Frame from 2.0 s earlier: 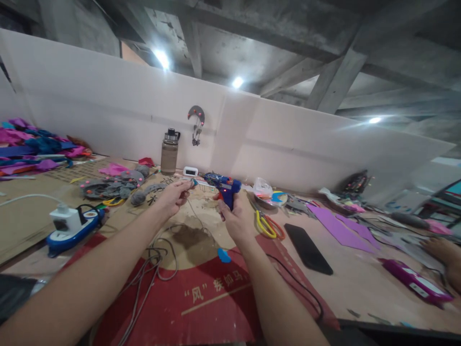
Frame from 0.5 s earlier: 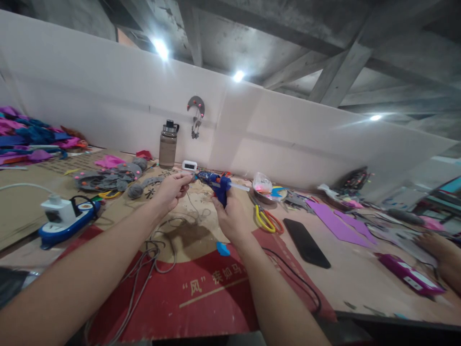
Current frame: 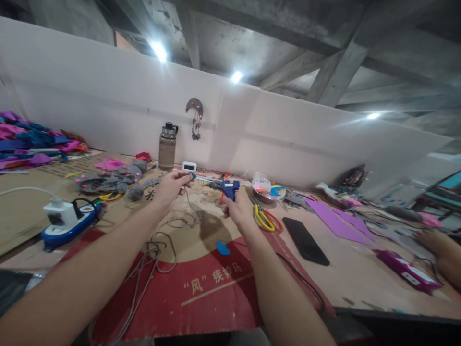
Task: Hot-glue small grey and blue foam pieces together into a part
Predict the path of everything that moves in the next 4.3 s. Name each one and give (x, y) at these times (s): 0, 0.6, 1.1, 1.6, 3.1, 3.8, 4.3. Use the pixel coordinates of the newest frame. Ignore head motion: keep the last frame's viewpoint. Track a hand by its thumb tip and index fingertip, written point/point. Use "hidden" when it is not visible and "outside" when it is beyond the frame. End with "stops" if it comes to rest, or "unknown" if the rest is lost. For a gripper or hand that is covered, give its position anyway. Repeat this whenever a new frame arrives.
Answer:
blue hot glue gun: (227, 187) (240, 207) stops
small blue and grey foam piece with trailing grey yarn: (192, 175) (207, 189) (213, 190) (213, 189) (212, 193) (210, 198) (211, 199)
left hand: (194, 176)/(192, 176) (207, 190)/(209, 187) (215, 190)/(214, 189) (213, 190)/(213, 189) (213, 190)/(213, 193) (212, 197)/(211, 199) (212, 198)/(215, 197)
right hand: (225, 197)/(226, 197) (209, 190)/(214, 189) (218, 190)/(216, 193) (218, 190)/(216, 193) (218, 192)/(215, 193) (216, 196)/(213, 199) (217, 196)/(215, 201)

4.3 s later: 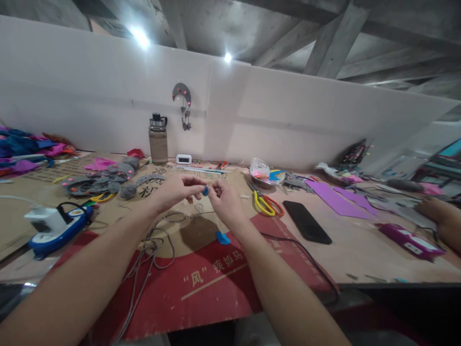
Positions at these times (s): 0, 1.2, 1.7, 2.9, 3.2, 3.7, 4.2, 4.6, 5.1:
blue hot glue gun: (235, 196) (235, 196) hidden (223, 194) (222, 189) (220, 168) (213, 171) (211, 172) (209, 173)
small blue and grey foam piece with trailing grey yarn: (205, 190) (188, 173) (197, 179) (136, 141) (168, 158) (177, 161) (181, 163) stops
left hand: (206, 189)/(209, 188) (188, 174)/(187, 174) (197, 177)/(195, 180) (137, 141)/(138, 144) (165, 158)/(166, 159) (175, 162)/(174, 164) (179, 163)/(178, 167) (180, 164)/(179, 166) (183, 166)/(181, 168)
right hand: (211, 187)/(210, 192) (205, 189)/(201, 192) (212, 183)/(208, 184) (226, 202)/(229, 199) (225, 198)/(226, 194) (216, 182)/(215, 173) (211, 186)/(210, 177) stops

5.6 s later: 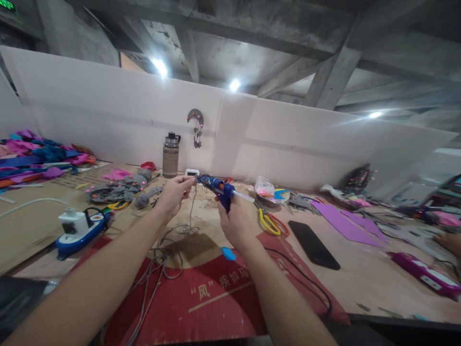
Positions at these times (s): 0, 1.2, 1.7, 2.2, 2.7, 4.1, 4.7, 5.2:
blue hot glue gun: (220, 187) (220, 188) (221, 187) (224, 187) (232, 207) hidden hidden hidden
small blue and grey foam piece with trailing grey yarn: (197, 179) (194, 176) (198, 179) (193, 176) (200, 180) (212, 192) stops
left hand: (198, 180)/(195, 183) (193, 176)/(191, 178) (198, 180)/(195, 182) (193, 176)/(192, 178) (199, 180)/(200, 178) (211, 191)/(214, 191) (210, 192)/(213, 192) (212, 194)/(212, 197)
right hand: (220, 202)/(220, 191) (221, 202)/(220, 193) (221, 202)/(220, 192) (223, 201)/(223, 193) (236, 204)/(240, 205) (216, 189)/(216, 190) stops

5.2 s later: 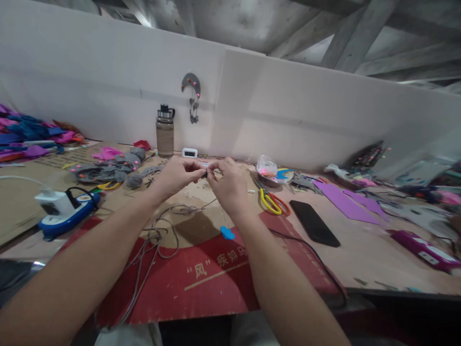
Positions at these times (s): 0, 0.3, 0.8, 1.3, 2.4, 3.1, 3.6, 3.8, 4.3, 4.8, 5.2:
blue hot glue gun: hidden hidden (242, 197) (242, 197) (242, 197) (242, 197) (242, 197) (242, 197) (242, 197) (242, 197) (226, 189)
small blue and grey foam piece with trailing grey yarn: (207, 172) (204, 171) (203, 167) (204, 168) (204, 174) (205, 173) (206, 175) (208, 174) (195, 165) (170, 148) (177, 152)
left hand: (207, 172)/(208, 176) (203, 171)/(204, 175) (201, 166)/(203, 167) (204, 166)/(204, 168) (206, 172)/(207, 174) (205, 170)/(205, 172) (207, 174)/(209, 175) (207, 175)/(210, 174) (194, 162)/(194, 163) (170, 148)/(170, 149) (175, 150)/(176, 150)
right hand: (212, 169)/(210, 170) (209, 169)/(208, 168) (207, 171)/(206, 175) (209, 170)/(210, 175) (211, 173)/(210, 177) (212, 172)/(211, 175) (211, 174)/(211, 177) (211, 175)/(210, 176) (203, 175)/(200, 177) (174, 199)/(171, 205) (236, 183)/(240, 182)

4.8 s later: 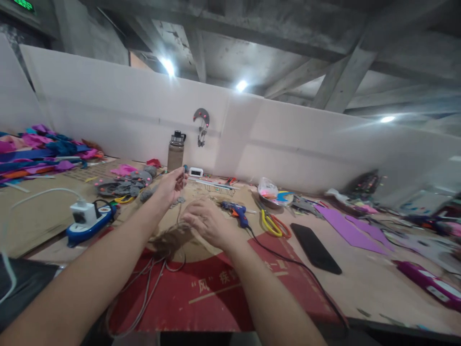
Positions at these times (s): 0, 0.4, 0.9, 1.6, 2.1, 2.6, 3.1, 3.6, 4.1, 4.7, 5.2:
blue hot glue gun: (237, 211) (232, 207) (237, 198) (222, 184) (224, 184) (223, 185) (220, 186) (220, 186) (222, 186) (221, 186) (227, 185)
small blue and grey foam piece with trailing grey yarn: (185, 169) (190, 172) (194, 177) (196, 177) stops
left hand: (185, 169)/(185, 170) (189, 171)/(189, 171) (195, 175)/(194, 176) (196, 176)/(196, 179) stops
right hand: (188, 213)/(184, 219) (241, 203)/(244, 202) (235, 208)/(233, 204) (219, 200)/(221, 188) (220, 199)/(222, 188) (221, 199)/(221, 190) (219, 201)/(218, 193) (219, 201)/(219, 192) (219, 200)/(221, 187) (218, 200)/(220, 189) (223, 198)/(226, 193)

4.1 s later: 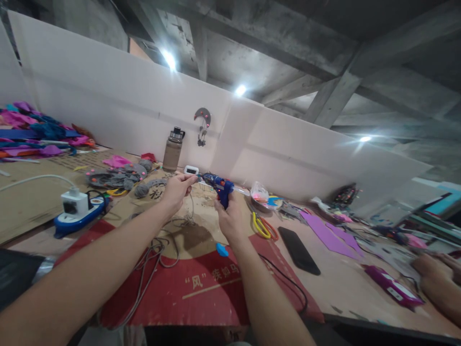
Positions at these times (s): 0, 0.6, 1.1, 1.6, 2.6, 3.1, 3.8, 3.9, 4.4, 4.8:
small blue and grey foam piece with trailing grey yarn: (198, 178) (197, 178) (198, 177) (200, 177) (211, 183) (213, 184) (215, 186) stops
left hand: (198, 177)/(197, 179) (198, 176)/(197, 180) (198, 176)/(197, 179) (200, 177)/(199, 176) (210, 182)/(210, 181) (211, 183)/(211, 185) (197, 177)/(195, 189) (199, 177)/(197, 189) (212, 190)/(215, 188) (203, 183)/(201, 189)

